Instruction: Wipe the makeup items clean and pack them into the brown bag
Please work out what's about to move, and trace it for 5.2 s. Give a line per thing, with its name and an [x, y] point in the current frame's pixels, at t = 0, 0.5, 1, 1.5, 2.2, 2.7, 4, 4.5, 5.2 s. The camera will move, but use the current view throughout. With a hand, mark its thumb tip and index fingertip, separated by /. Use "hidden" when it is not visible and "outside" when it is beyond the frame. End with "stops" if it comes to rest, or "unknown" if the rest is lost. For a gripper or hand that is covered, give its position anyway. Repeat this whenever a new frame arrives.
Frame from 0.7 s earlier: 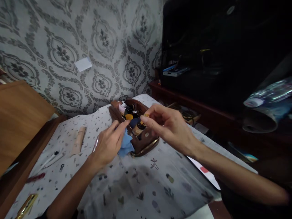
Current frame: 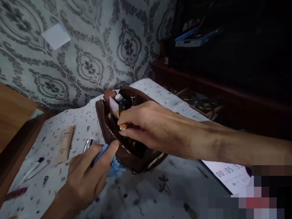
blue cleaning cloth: [111, 162] [112, 161] [111, 162] [113, 164] [86, 218] outside hidden [38, 168] [76, 194]
small amber bottle with gold cap: [123, 127] [125, 131] [128, 135] [130, 139] hidden hidden hidden hidden hidden
left hand: [102, 155]/[116, 145] [103, 159]/[117, 141] [103, 156]/[119, 139] [105, 156]/[120, 138] [79, 203]/[85, 195] outside/[76, 215] unknown
right hand: [123, 128]/[130, 135] [135, 140]/[132, 147] [132, 133]/[136, 140] [136, 120]/[146, 131] outside outside [77, 206]/[80, 204] [81, 203]/[80, 207] [74, 192]/[81, 181]

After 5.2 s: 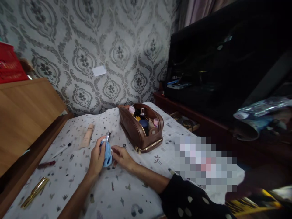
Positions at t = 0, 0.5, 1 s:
blue cleaning cloth: [107, 155] [105, 158] [99, 161]
left hand: [104, 142]/[105, 137] [107, 148]/[106, 145] [99, 144]/[99, 151]
right hand: [108, 152]/[107, 152] [107, 157]/[111, 157] [108, 158]/[106, 156]

